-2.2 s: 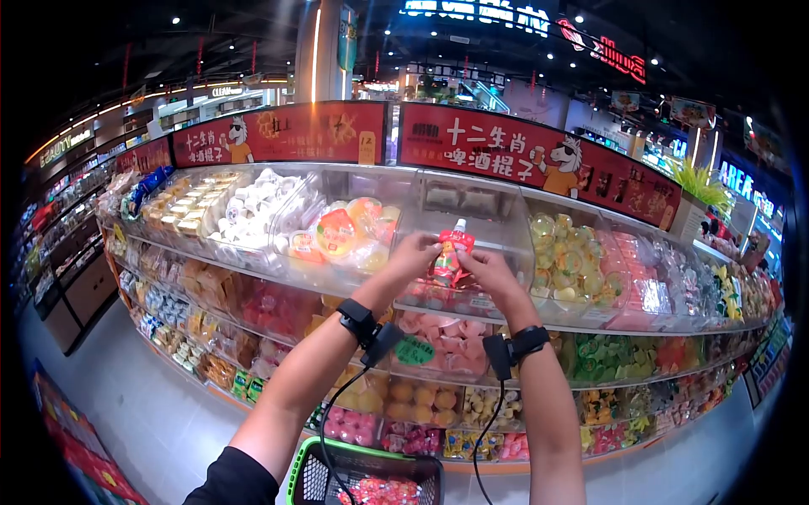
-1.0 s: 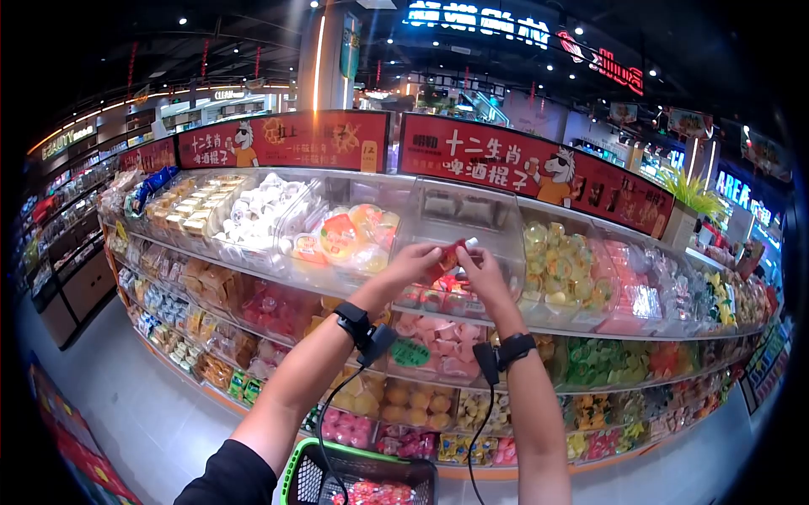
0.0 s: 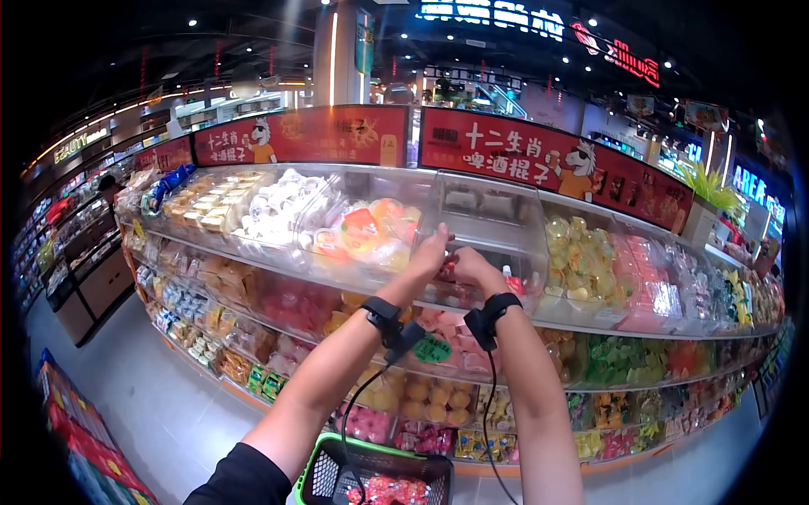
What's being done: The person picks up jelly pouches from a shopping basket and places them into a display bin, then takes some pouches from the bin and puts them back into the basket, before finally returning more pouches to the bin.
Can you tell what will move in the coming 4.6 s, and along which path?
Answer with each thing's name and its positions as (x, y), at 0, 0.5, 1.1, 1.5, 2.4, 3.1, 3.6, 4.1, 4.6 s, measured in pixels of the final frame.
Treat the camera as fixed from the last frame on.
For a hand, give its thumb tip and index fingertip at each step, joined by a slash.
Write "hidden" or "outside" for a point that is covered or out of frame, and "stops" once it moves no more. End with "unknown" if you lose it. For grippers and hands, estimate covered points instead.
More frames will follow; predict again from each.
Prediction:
red jelly pouch with white cap: hidden hidden hidden hidden hidden outside outside (522, 448) (530, 247)
left hand: (441, 224)/(452, 236) (447, 223)/(456, 243) (432, 411)/(434, 383) (389, 486)/(391, 471) outside outside outside (499, 449)/(505, 438) (494, 237)/(494, 221)
right hand: (442, 272)/(446, 267) (441, 274)/(443, 272) (428, 398)/(426, 380) (426, 490)/(428, 490) outside outside outside (507, 457)/(519, 448) (526, 252)/(553, 238)

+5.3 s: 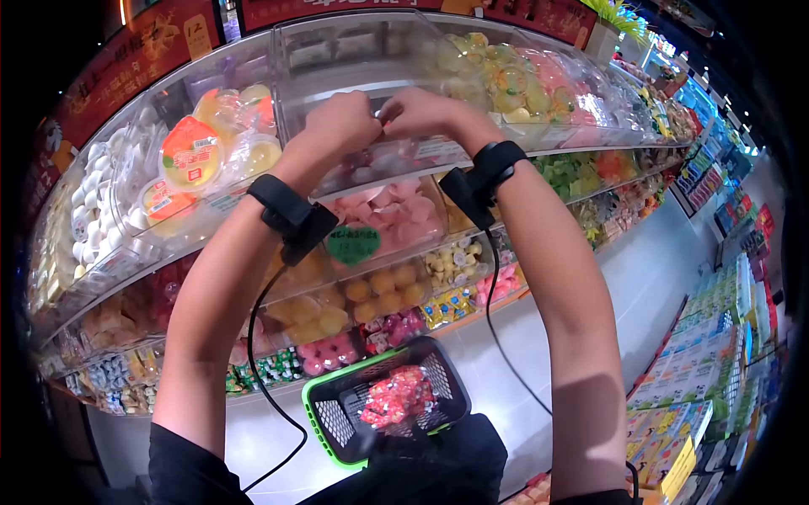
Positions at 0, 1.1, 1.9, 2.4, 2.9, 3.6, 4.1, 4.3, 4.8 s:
left hand: (369, 123)/(361, 117) (369, 140)/(358, 133) (361, 140)/(350, 134) (356, 137)/(340, 131) (375, 130)/(370, 127) (406, 360)/(405, 354) (399, 403)/(395, 401) (398, 400)/(394, 401) (399, 391)/(400, 394)
right hand: (385, 135)/(380, 127) (380, 143)/(381, 134) (390, 130)/(392, 123) (386, 125)/(388, 117) (384, 112)/(392, 112) (417, 336)/(418, 332) (412, 394)/(416, 391) (405, 396)/(410, 393) (401, 396)/(402, 394)

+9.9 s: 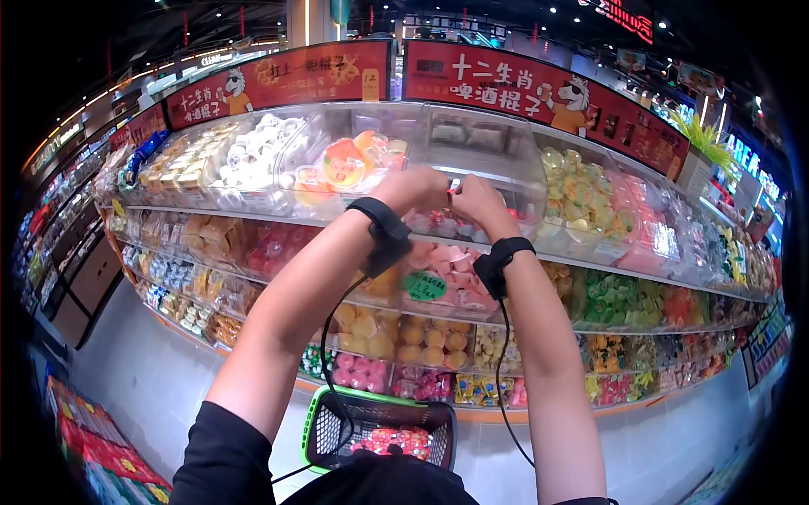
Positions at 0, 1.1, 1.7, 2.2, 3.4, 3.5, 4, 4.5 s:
red jelly pouch with white cap: hidden hidden hidden (404, 448) (534, 289) (544, 249) (492, 190) (487, 207)
left hand: (434, 200)/(429, 200) (407, 405)/(412, 392) (395, 450)/(392, 443) (398, 451)/(402, 438) (522, 274)/(514, 280) (524, 248)/(519, 254) (479, 186)/(465, 177) (478, 200)/(468, 201)
right hand: (453, 199)/(461, 202) (419, 410)/(424, 412) (421, 444)/(426, 444) (412, 446)/(415, 446) (538, 299)/(528, 281) (547, 261)/(536, 247) (488, 191)/(491, 193) (497, 201)/(500, 196)

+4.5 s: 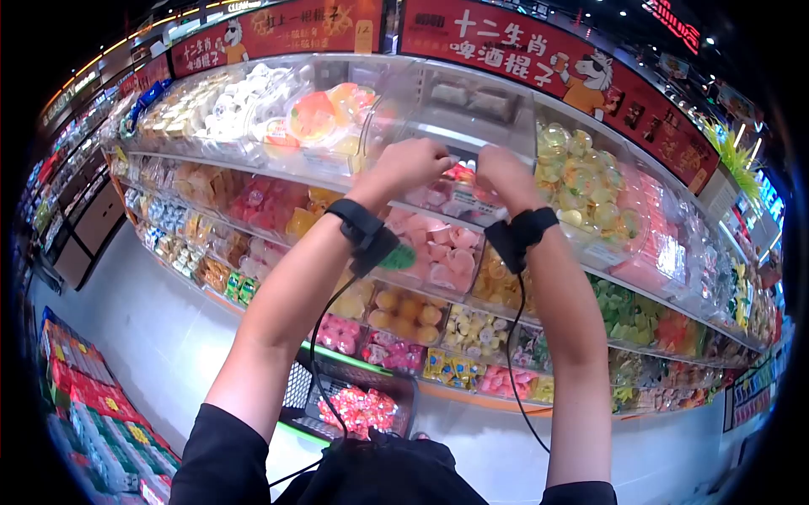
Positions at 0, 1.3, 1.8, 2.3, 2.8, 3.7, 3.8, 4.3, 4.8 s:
bunch of red jelly pouches: hidden hidden hidden hidden hidden (373, 412) (371, 413) (368, 412) (363, 397)

